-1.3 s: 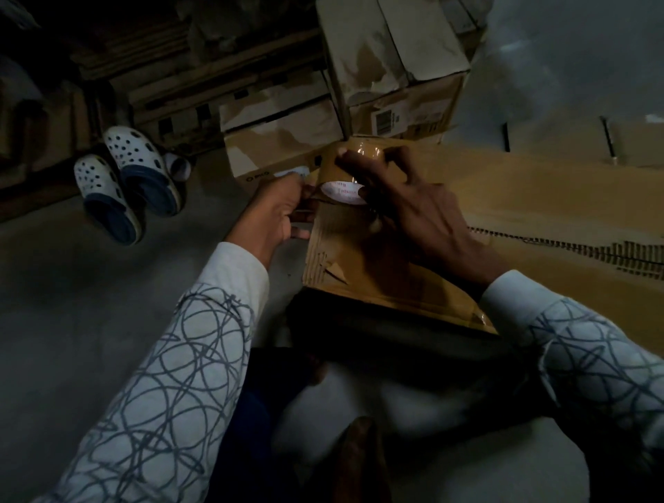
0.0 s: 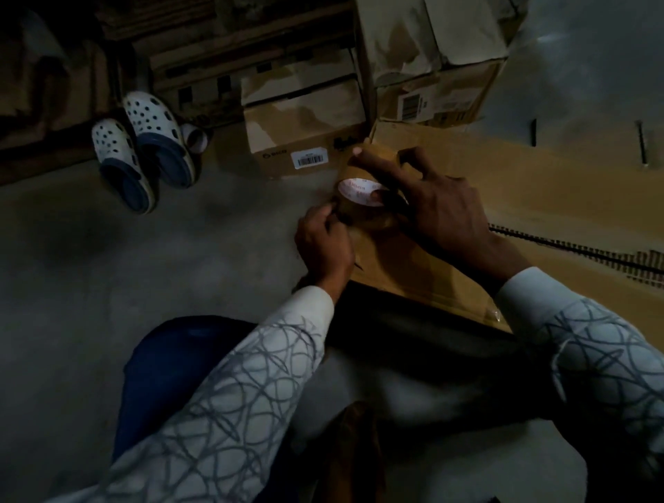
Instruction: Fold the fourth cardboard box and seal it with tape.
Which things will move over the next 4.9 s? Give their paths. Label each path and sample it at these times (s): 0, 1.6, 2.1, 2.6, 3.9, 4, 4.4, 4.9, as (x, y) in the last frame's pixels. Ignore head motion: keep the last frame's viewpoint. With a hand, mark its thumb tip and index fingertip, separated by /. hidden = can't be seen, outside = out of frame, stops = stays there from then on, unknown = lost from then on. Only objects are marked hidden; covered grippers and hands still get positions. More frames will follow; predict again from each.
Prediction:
brown packing tape roll: (366, 185) hidden hidden (643, 257) outside outside outside outside
long brown cardboard box: (539, 239) hidden hidden (569, 258) (570, 267) (575, 268) (591, 275) (587, 277)

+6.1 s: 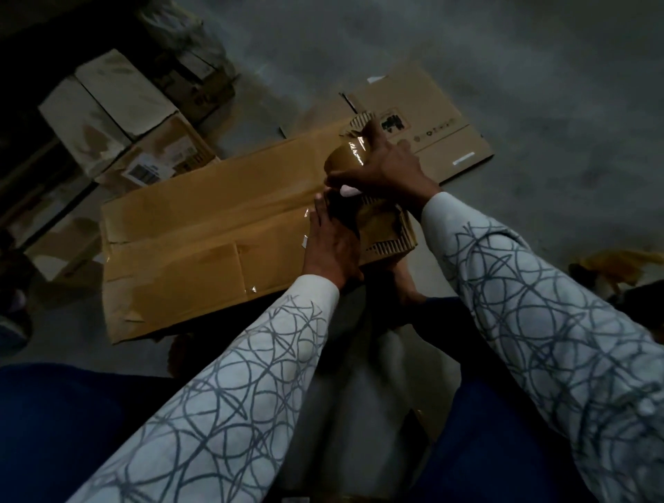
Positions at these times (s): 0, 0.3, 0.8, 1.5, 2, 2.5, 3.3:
brown packing tape roll: (348, 168) (397, 154) (412, 153) (422, 149) (418, 167) (414, 169) (419, 185)
blue-handled cutter blade: (306, 241) (306, 241) (306, 241) (306, 241) (306, 241) (306, 241) (318, 249)
long brown cardboard box: (254, 226) (253, 230) (252, 228) (252, 224) (250, 222) (250, 223) (238, 233)
left hand: (364, 274)/(347, 206) (357, 273)/(337, 197) (401, 261)/(347, 183) (428, 264)/(382, 172) (415, 257)/(387, 174) (410, 255)/(360, 184) (340, 269)/(349, 285)
right hand: (328, 179)/(361, 135) (380, 173)/(417, 124) (386, 153)/(421, 133) (401, 155)/(437, 128) (395, 166)/(414, 169) (388, 165)/(427, 146) (376, 241)/(399, 231)

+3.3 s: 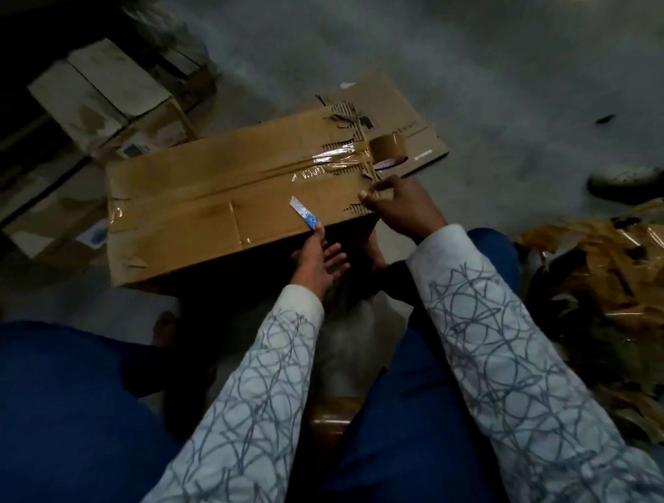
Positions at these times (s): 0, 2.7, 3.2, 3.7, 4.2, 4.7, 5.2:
brown packing tape roll: (387, 150) hidden hidden (404, 145) (406, 111) (258, 285) (247, 284)
blue-handled cutter blade: (305, 214) (383, 178) (374, 178) (381, 178) (387, 182) (359, 190) (300, 199)
long brown cardboard box: (241, 192) (324, 177) stops
right hand: (355, 193)/(372, 191) (393, 180)/(389, 180) (382, 189)/(378, 192) (386, 186)/(390, 182) (395, 182)/(392, 186) (341, 201)/(347, 203) (280, 225)/(290, 221)

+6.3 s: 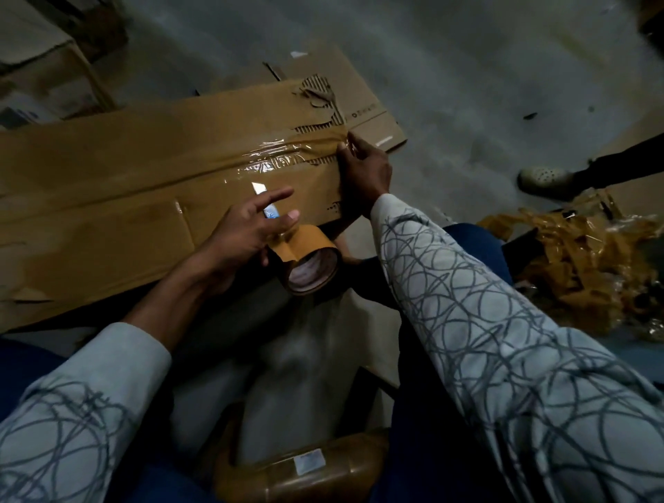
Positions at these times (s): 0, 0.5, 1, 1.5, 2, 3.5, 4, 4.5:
brown packing tape roll: (307, 259) (302, 255) (184, 323) (92, 347) (98, 329) (310, 274) (330, 310) (387, 297)
long brown cardboard box: (171, 192) (169, 192) (192, 181) (208, 173) (201, 182) stops
left hand: (299, 213)/(297, 188) (290, 211)/(291, 194) (162, 276)/(163, 251) (74, 300)/(51, 303) (59, 298)/(55, 282) (283, 242)/(282, 248) (276, 238)/(277, 243) (304, 133)/(303, 134)
right hand: (340, 142)/(349, 132) (332, 172)/(339, 123) (231, 216)/(239, 180) (68, 239)/(95, 198) outside (296, 273)/(307, 239) (298, 283)/(310, 263) (367, 246)/(363, 256)

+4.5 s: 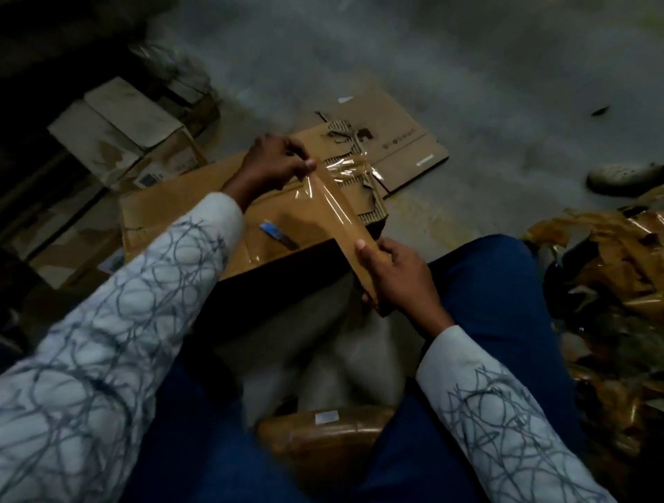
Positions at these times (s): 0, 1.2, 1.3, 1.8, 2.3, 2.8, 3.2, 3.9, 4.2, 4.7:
brown packing tape roll: (378, 282) (388, 160) (389, 158) (393, 165) (402, 223) (390, 229) (387, 231) (374, 245) stops
long brown cardboard box: (254, 213) (254, 213) (254, 213) (242, 207) (240, 213) (239, 217) (243, 212) (231, 214) stops
left hand: (314, 164)/(313, 165) (352, 120)/(336, 116) (345, 121)/(332, 115) (350, 121)/(342, 133) (350, 123)/(340, 134) (355, 128)/(338, 126) (367, 166)/(358, 133) (368, 205)/(352, 167) (372, 198)/(350, 165) (371, 202)/(349, 163)
right hand: (356, 241)/(359, 251) (367, 150)/(378, 155) (367, 151)/(376, 157) (368, 168)/(378, 155) (383, 215)/(389, 191) (367, 233)/(392, 194) (365, 233)/(385, 204) (368, 242)/(371, 228) (353, 250)/(389, 212) (354, 250)/(381, 218)

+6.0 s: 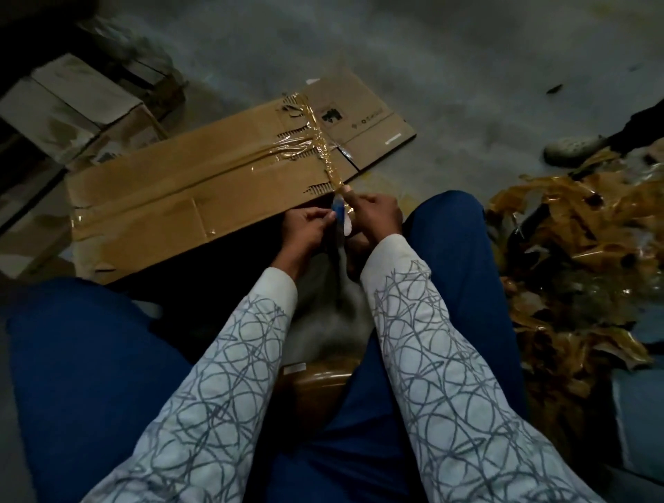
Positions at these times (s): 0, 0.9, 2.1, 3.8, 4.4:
brown packing tape roll: (353, 216) (357, 218) (354, 247) (297, 240) (299, 252)
blue-handled cutter blade: (338, 218) (383, 145) (337, 191) (303, 182) (301, 185)
left hand: (335, 216)/(337, 214) (361, 198)/(326, 209) (349, 223)/(350, 223) (302, 214)/(291, 229) (282, 231)/(272, 209)
right hand: (345, 183)/(344, 200) (391, 155)/(388, 161) (354, 192)/(342, 182) (310, 185)/(318, 186) (297, 238)/(293, 225)

